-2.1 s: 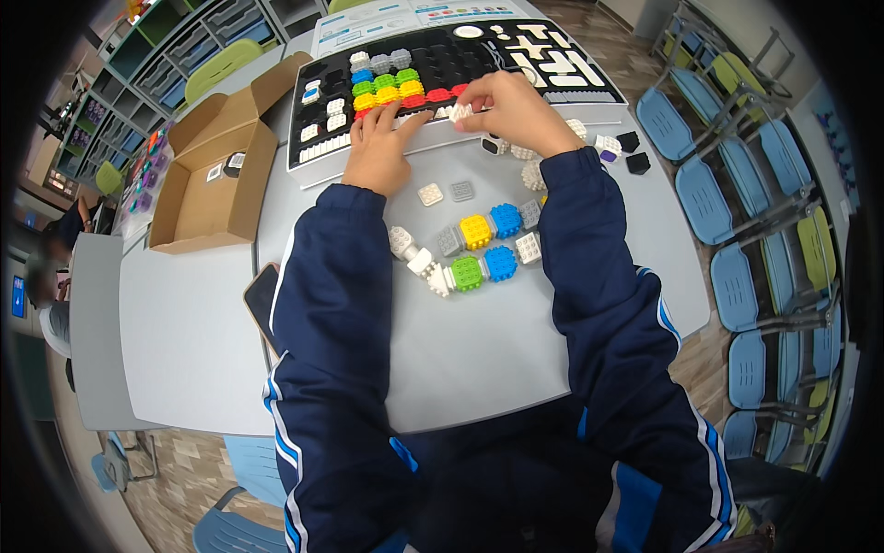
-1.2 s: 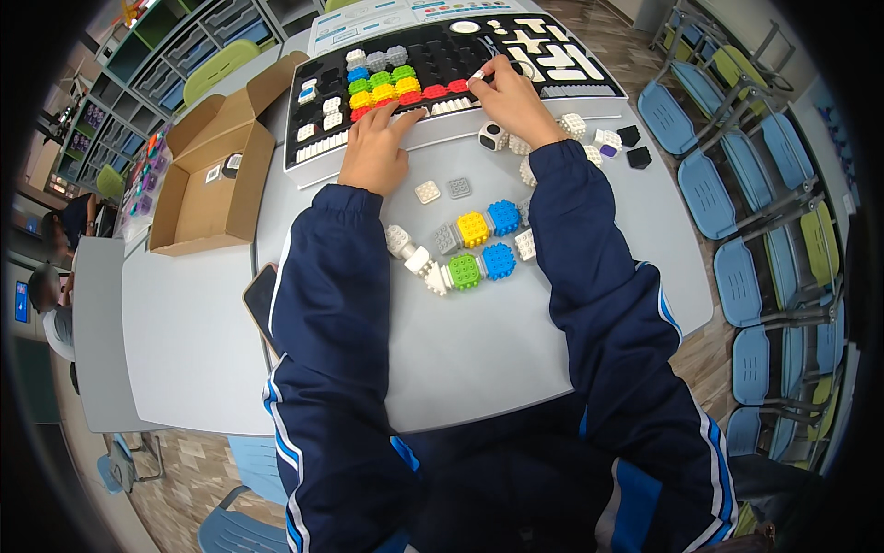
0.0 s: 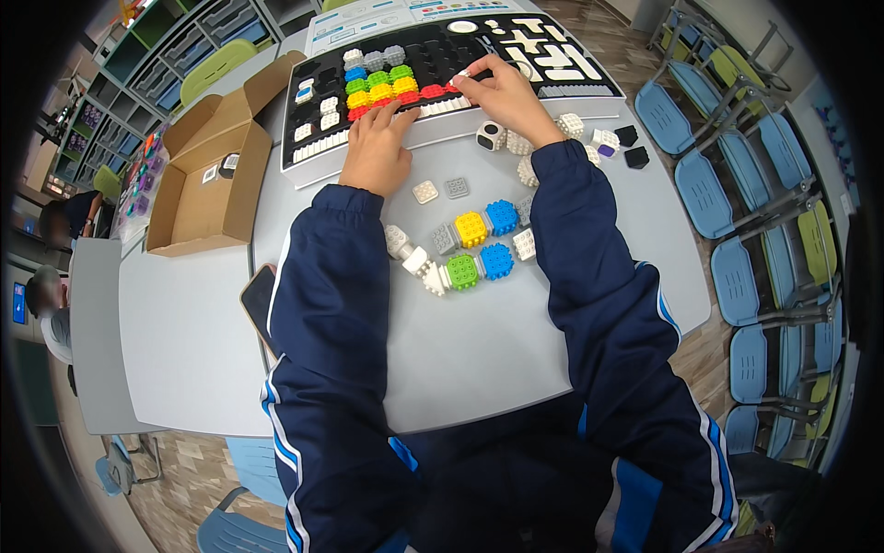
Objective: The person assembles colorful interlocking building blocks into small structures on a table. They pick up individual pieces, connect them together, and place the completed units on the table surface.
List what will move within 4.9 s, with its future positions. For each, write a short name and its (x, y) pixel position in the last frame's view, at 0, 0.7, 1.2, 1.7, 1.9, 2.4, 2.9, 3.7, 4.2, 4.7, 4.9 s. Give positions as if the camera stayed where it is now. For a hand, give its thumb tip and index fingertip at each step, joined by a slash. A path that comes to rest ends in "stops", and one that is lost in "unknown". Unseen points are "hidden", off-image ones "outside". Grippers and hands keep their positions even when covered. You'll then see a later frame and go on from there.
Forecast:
small white square plate: (459, 79) (469, 85) (474, 94) hidden hidden hidden hidden hidden hidden hidden hidden
small white square plate: (424, 192) (424, 192) (424, 192) (424, 192) (424, 192) (424, 192) (430, 184) (488, 92) hidden hidden hidden
left hand: (396, 152)/(416, 110) (399, 151)/(413, 107) (400, 151)/(415, 110) (398, 147)/(412, 106) (399, 144)/(412, 105) (419, 160)/(423, 142) (428, 199)/(416, 180) (400, 110)/(382, 90) (358, 99)/(347, 88) (342, 99)/(331, 92) (357, 109)/(345, 100)
right hand: (454, 82)/(468, 77) (468, 94)/(474, 80) (473, 103)/(476, 88) (484, 111)/(474, 85) (487, 112)/(470, 80) (480, 94)/(466, 63) (452, 174)/(453, 154) (489, 91)/(488, 87) (479, 96)/(480, 98) (486, 89)/(483, 86) (485, 91)/(478, 85)

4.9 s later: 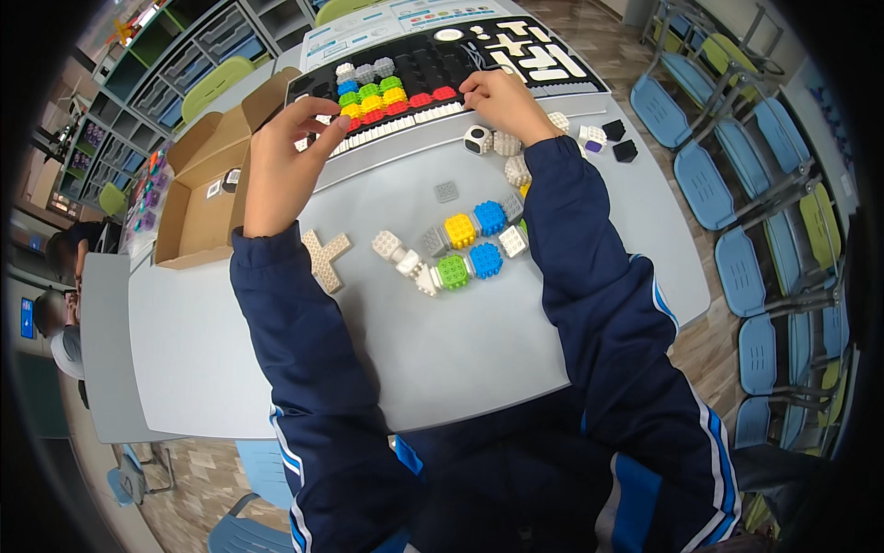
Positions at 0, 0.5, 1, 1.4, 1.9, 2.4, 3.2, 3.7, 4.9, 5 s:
white sensor block with blue face: (396, 253) (396, 253) (396, 253) (396, 253) (396, 253) (396, 253) (402, 258) (406, 261) (383, 243) (381, 241)
white, green and blue block chain: (452, 272) (452, 272) (452, 272) (452, 272) (452, 272) (452, 272) (453, 276) (451, 271) (469, 291) (467, 290)
white, green and blue block chain: (522, 238) (522, 238) (522, 238) (522, 238) (522, 238) (522, 238) (531, 234) (542, 228) (550, 223) (550, 223)
left hand: (345, 122)/(334, 115) (354, 130)/(343, 127) (362, 141)/(354, 133) (366, 146)/(355, 137) (370, 149)/(358, 140) (434, 193)/(429, 170) (477, 262)/(467, 207) (434, 306)/(402, 226) (391, 273)/(388, 248) (390, 269)/(388, 244)
right hand: (472, 96)/(465, 91) (481, 87)/(473, 82) (469, 90)/(473, 96) (467, 97)/(463, 101) (474, 89)/(467, 84) (473, 147)/(459, 129) (526, 266)/(486, 203) (530, 247)/(501, 202) (503, 304)/(485, 279) (502, 303)/(485, 279)

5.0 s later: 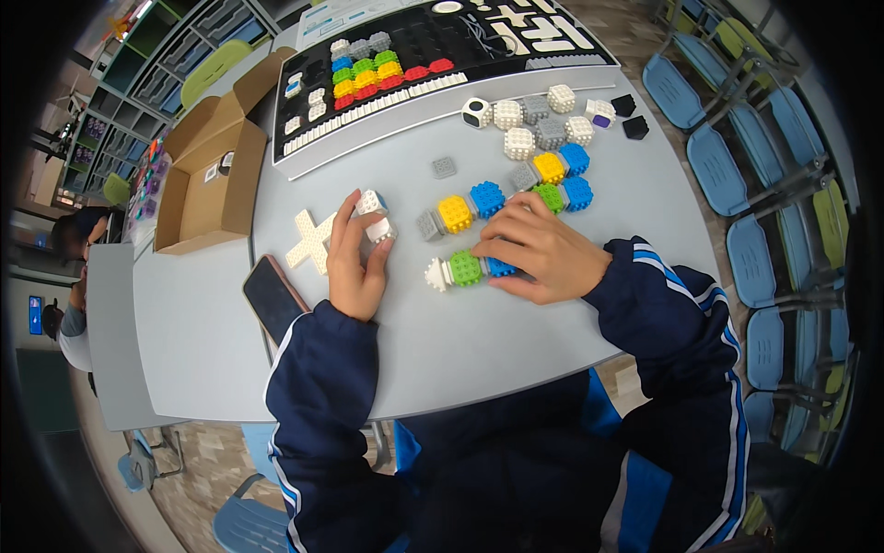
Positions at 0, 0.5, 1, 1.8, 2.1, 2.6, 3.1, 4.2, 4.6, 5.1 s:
white sensor block with blue face: (374, 217) (389, 137) (398, 115) (412, 123) stops
white sensor block with black circle: (477, 112) (477, 112) (477, 112) (477, 112) (477, 112) (477, 112) (450, 118) (435, 119) stops
white studded ball block: (507, 113) (507, 113) (507, 113) (507, 113) (507, 113) hidden hidden (497, 117) (464, 114) (461, 114)
left hand: (385, 246)/(382, 221) (391, 171)/(395, 147) (391, 145)/(389, 124) (427, 144)/(404, 123) (422, 142)/(405, 126) (415, 141)/(399, 135) (418, 145)/(400, 138) (418, 145)/(398, 136) (420, 144)/(399, 135) (427, 142)/(400, 140)
right hand: (500, 282)/(481, 257) (495, 280)/(478, 256) (477, 131)/(479, 97) (423, 132)/(400, 108) (424, 127)/(405, 101) (461, 104)/(459, 82) (460, 124)/(451, 104) (515, 118)/(492, 99) (477, 104)/(459, 96) (472, 114)/(459, 99)

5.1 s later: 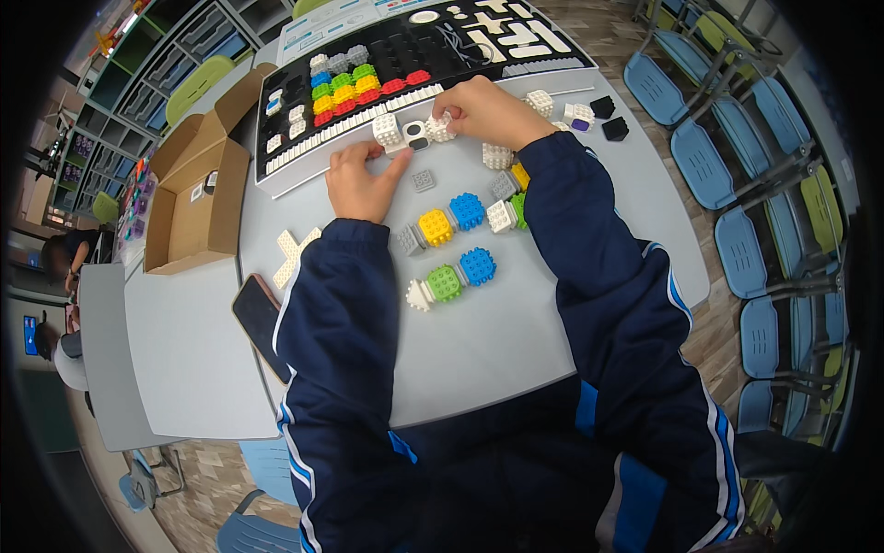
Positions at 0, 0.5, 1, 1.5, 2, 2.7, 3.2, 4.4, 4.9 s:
white studded ball block: (539, 104) (538, 104) (537, 104) (537, 104) (472, 117) (465, 118) stops
white studded ball block: (497, 155) (497, 155) (497, 155) (497, 155) (497, 155) (494, 155) (499, 111) (491, 111) (491, 111)
white studded ball block: (557, 137) (557, 137) (557, 137) (557, 137) hidden hidden hidden (525, 104) (516, 105)
grey studded ball block: hidden (503, 120) (476, 132) (446, 165) stops
right hand: (451, 126)/(438, 112) (500, 148)/(476, 111) (495, 123)/(467, 108) (543, 107)/(537, 83) (483, 119)/(470, 96) (503, 156)/(492, 130) (507, 117)/(495, 96) (534, 109)/(516, 87) (531, 89)/(522, 66)

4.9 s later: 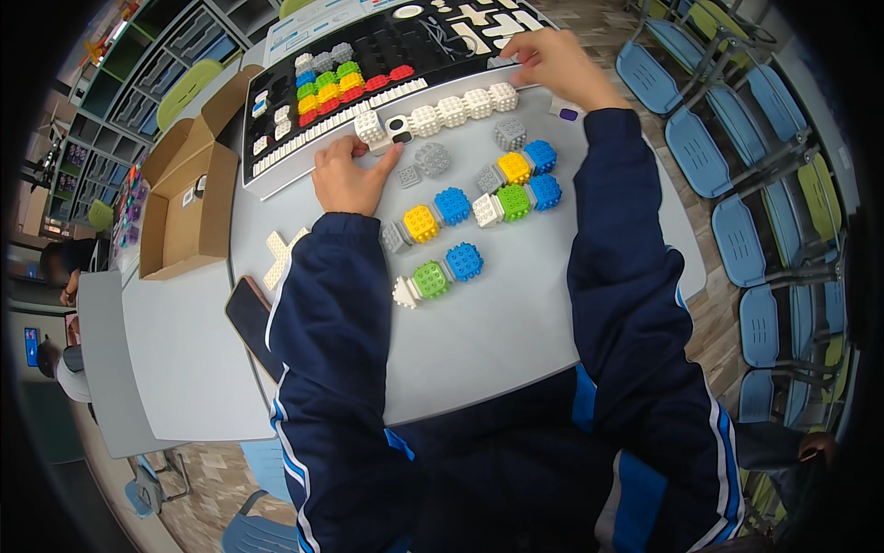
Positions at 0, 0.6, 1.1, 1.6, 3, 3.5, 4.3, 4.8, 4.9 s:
yellow and blue block chain: (514, 167) (514, 167) (514, 167) (514, 167) (514, 167) (514, 167) (512, 171) (520, 132) (485, 139)
grey square connector block: (489, 178) (489, 178) (489, 178) (489, 178) (489, 178) (489, 178) (491, 177) (494, 134) (491, 109)
white block with purple face: (565, 109) (562, 104) (541, 95) (531, 94) (526, 86) stops
black wedge piece: hidden hidden hidden hidden (591, 96) (553, 87) stops
black wedge piece: (604, 118) (604, 118) (604, 118) hidden (596, 114) (567, 101) stops
left hand: (397, 151)/(363, 152) (396, 152)/(360, 154) (397, 151)/(361, 153) (398, 151)/(361, 153) (394, 152)/(362, 154) (397, 150)/(361, 155) (374, 163)/(342, 163) (396, 168)/(360, 131) (430, 188)/(366, 94)
right hand: (517, 79)/(507, 56) (571, 117)/(562, 89) (543, 97)/(541, 74) (524, 81)/(539, 70) (592, 115)/(576, 88) (573, 103)/(559, 75) (516, 179)/(483, 163) (507, 163)/(475, 127) (497, 151)/(463, 99)

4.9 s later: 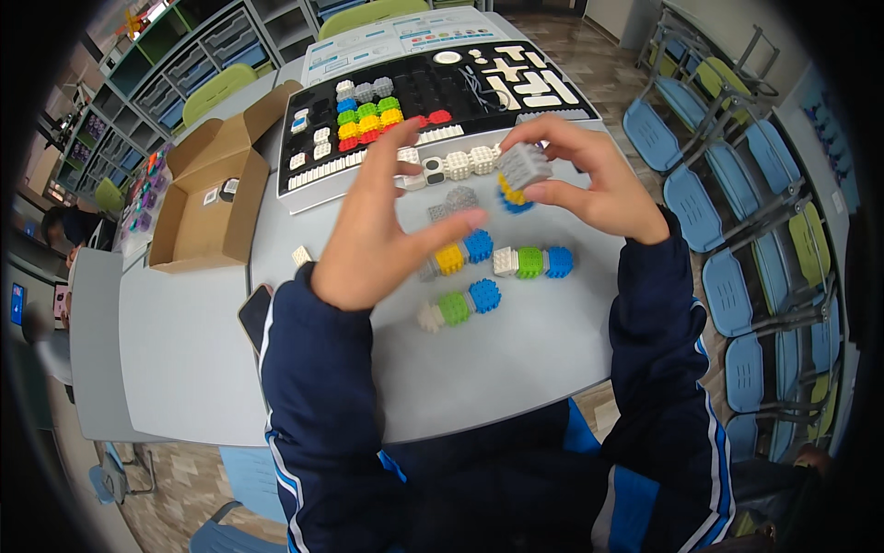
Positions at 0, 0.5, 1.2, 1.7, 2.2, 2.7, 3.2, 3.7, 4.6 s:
yellow and blue block chain: (514, 189) (493, 269) (479, 294) (481, 252) (475, 270) (467, 284) (463, 281) (383, 226) (409, 205)
grey square connector block: (524, 165) (529, 248) (568, 204) (530, 240) (532, 260) (515, 270) (513, 274) hidden hidden
left hand: (476, 226)/(430, 136) (535, 303)/(513, 240) (506, 330)/(518, 263) (539, 277)/(494, 206) (549, 293)/(524, 223) (534, 285)/(519, 238) (529, 288)/(515, 242) (481, 223)/(449, 188) (481, 209)/(454, 191)
right hand: (530, 202)/(508, 155) (514, 265)/(509, 224) (597, 119)/(552, 185) (565, 163)/(522, 222) (593, 179)/(523, 231) (533, 215)/(507, 270) (517, 211)/(501, 267) (483, 172)/(508, 183) (480, 235)/(461, 172)

